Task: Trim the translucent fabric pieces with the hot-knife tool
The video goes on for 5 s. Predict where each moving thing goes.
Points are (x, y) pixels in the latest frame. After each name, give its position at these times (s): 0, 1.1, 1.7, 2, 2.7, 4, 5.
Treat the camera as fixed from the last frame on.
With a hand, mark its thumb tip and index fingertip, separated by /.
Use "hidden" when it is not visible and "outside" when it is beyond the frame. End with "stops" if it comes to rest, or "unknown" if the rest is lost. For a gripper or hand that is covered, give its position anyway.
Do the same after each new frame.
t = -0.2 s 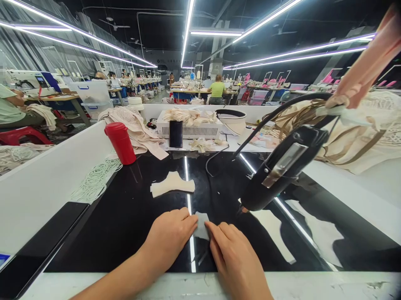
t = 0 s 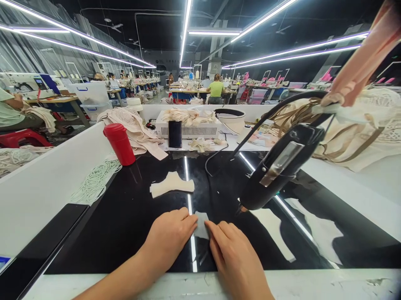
black hot-knife tool: (281, 167) (281, 167) (281, 167) (281, 167) (281, 167) (247, 177) (243, 177)
translucent gray fabric piece: (201, 226) (203, 225) (203, 224) (203, 224) (213, 237) stops
left hand: (192, 222)/(194, 223) (205, 232)/(207, 226) (206, 233)/(209, 225) (205, 233)/(208, 226) (193, 235)/(205, 229) (213, 249)/(212, 239) (213, 247)/(212, 240)
right hand: (213, 233)/(206, 224) (212, 233)/(206, 225) (212, 233)/(207, 225) (212, 233)/(206, 225) (263, 201)/(334, 165) (227, 185)/(237, 169) (224, 182)/(232, 169)

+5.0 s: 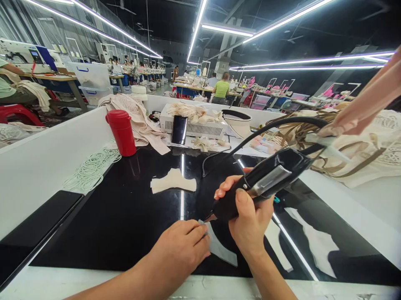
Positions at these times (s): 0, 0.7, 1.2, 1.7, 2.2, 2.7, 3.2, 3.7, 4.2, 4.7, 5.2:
black hot-knife tool: (261, 183) (259, 183) (340, 224) (330, 230) (347, 237) (347, 238) (335, 228) (370, 241) (350, 241) (330, 234) (260, 203)
translucent gray fabric piece: (214, 241) (214, 241) (214, 241) (214, 241) (214, 241) (214, 241) (214, 241) (214, 241) (214, 241) (205, 241) (198, 240)
left hand: (210, 249)/(210, 241) (210, 248)/(211, 240) (208, 248)/(211, 238) (215, 258)/(217, 243) (225, 282)/(230, 259) (226, 283)/(232, 258) (226, 282)/(231, 259) (224, 280)/(230, 259) (224, 279)/(231, 258) (187, 248)/(195, 231) (177, 249)/(180, 239)
right hand: (235, 186)/(245, 173) (235, 184)/(245, 170) (298, 223)/(303, 198) (288, 226)/(295, 204) (295, 231)/(303, 207) (298, 235)/(303, 210) (291, 223)/(301, 200) (311, 233)/(317, 209) (294, 232)/(305, 211) (283, 225)/(286, 200) (229, 204)/(240, 181)

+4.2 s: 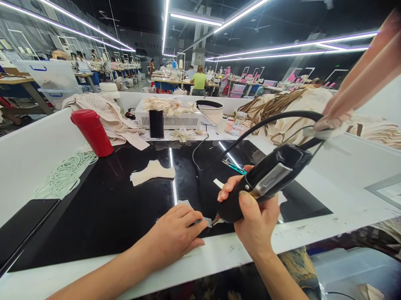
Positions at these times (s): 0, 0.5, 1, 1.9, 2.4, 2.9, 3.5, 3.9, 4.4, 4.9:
black hot-knife tool: (263, 183) (245, 178) (208, 167) (206, 177) (206, 176) (192, 169) (207, 170) (203, 174) (203, 173) (198, 172)
translucent gray fabric piece: (190, 212) (180, 217) (172, 219) (158, 221) stops
left hand: (203, 243)/(208, 226) (168, 225)/(175, 211) (162, 230)/(164, 221) (161, 235)/(166, 226) (157, 236)/(164, 227) (157, 237)/(164, 227) (163, 229)/(161, 224) (156, 224)/(159, 222) (154, 234)/(162, 225) (153, 236)/(161, 227)
right hand: (237, 188)/(246, 172) (223, 183)/(229, 166) (186, 176)/(197, 158) (189, 181)/(196, 167) (188, 181)/(196, 166) (173, 178)/(182, 162) (186, 177)/(196, 161) (183, 182)/(192, 166) (181, 182)/(191, 166) (177, 179)/(187, 164)

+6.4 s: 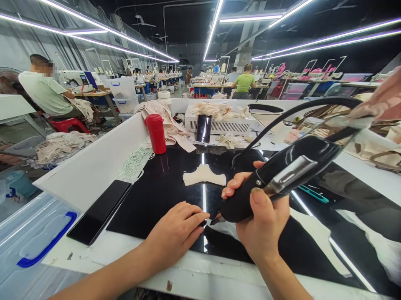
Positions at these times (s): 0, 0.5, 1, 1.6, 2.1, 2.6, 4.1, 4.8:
black hot-knife tool: (278, 178) (267, 181) (256, 185) (298, 198) (304, 202) (318, 195) (300, 186) (292, 198)
translucent gray fabric piece: (224, 227) (224, 227) (224, 227) (231, 234) (232, 241) (237, 233) stops
left hand: (201, 228)/(211, 219) (203, 230)/(212, 223) (203, 230)/(211, 223) (208, 236)/(212, 229) (212, 234)/(206, 236) (218, 233)/(232, 222) (222, 266)/(237, 220) (221, 266)/(240, 220)
right hand: (250, 184)/(256, 167) (240, 187)/(248, 172) (234, 186)/(243, 173) (276, 197)/(280, 182) (282, 200)/(282, 182) (289, 194)/(292, 176) (267, 193)/(273, 173) (262, 209)/(264, 182)

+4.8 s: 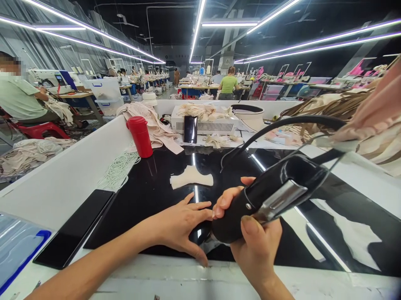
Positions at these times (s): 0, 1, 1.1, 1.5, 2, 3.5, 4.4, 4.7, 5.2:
black hot-knife tool: (268, 197) (294, 178) (297, 182) (284, 177) (280, 181) (296, 202) (320, 183) (295, 186) (293, 190)
translucent gray fabric piece: (213, 242) (217, 229) (215, 222) (215, 220) (216, 223) (216, 223) (228, 224) (226, 223) (224, 225)
left hand: (210, 270)/(227, 219) (199, 224)/(199, 227) (194, 209)/(199, 215) (218, 239)/(223, 215) (222, 259)/(223, 217) (220, 257)/(226, 215) (219, 250)/(230, 235) (217, 253)/(230, 240) (217, 240)/(230, 239)
right hand: (242, 211)/(244, 182) (262, 184)/(272, 169) (263, 185)/(273, 170) (251, 182)/(264, 170) (249, 186)/(260, 171) (264, 210)/(268, 188) (285, 182)/(297, 169) (262, 189)/(273, 174) (260, 191)/(270, 178)

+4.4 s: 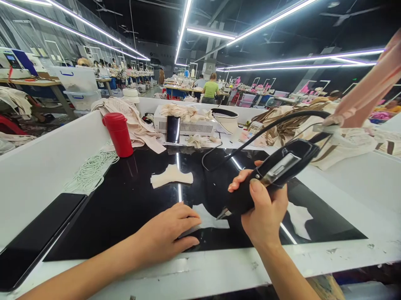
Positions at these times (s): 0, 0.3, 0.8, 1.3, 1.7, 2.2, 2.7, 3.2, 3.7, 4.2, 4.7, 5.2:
black hot-knife tool: (271, 176) (254, 179) (253, 183) (254, 182) (254, 184) (248, 187) (247, 194) (272, 184) (265, 183) (259, 183) (269, 183) (265, 178)
left hand: (196, 243)/(206, 228) (195, 246)/(207, 232) (195, 233)/(206, 231) (189, 249)/(208, 231) (189, 251)/(207, 231) (194, 253)/(206, 232) (194, 258)/(206, 237) (195, 258)/(206, 228) (205, 251)/(216, 223) (205, 250)/(215, 224) (203, 250)/(214, 225) (200, 240)/(211, 220)
right hand: (248, 177)/(257, 165) (230, 183)/(239, 170) (229, 185)/(237, 173) (230, 186)/(238, 172) (230, 191)/(236, 174) (224, 192)/(231, 177) (221, 204)/(226, 184) (251, 185)/(260, 172) (247, 183)/(256, 169) (244, 183)/(253, 173) (253, 181)/(262, 170) (251, 177)/(257, 173)

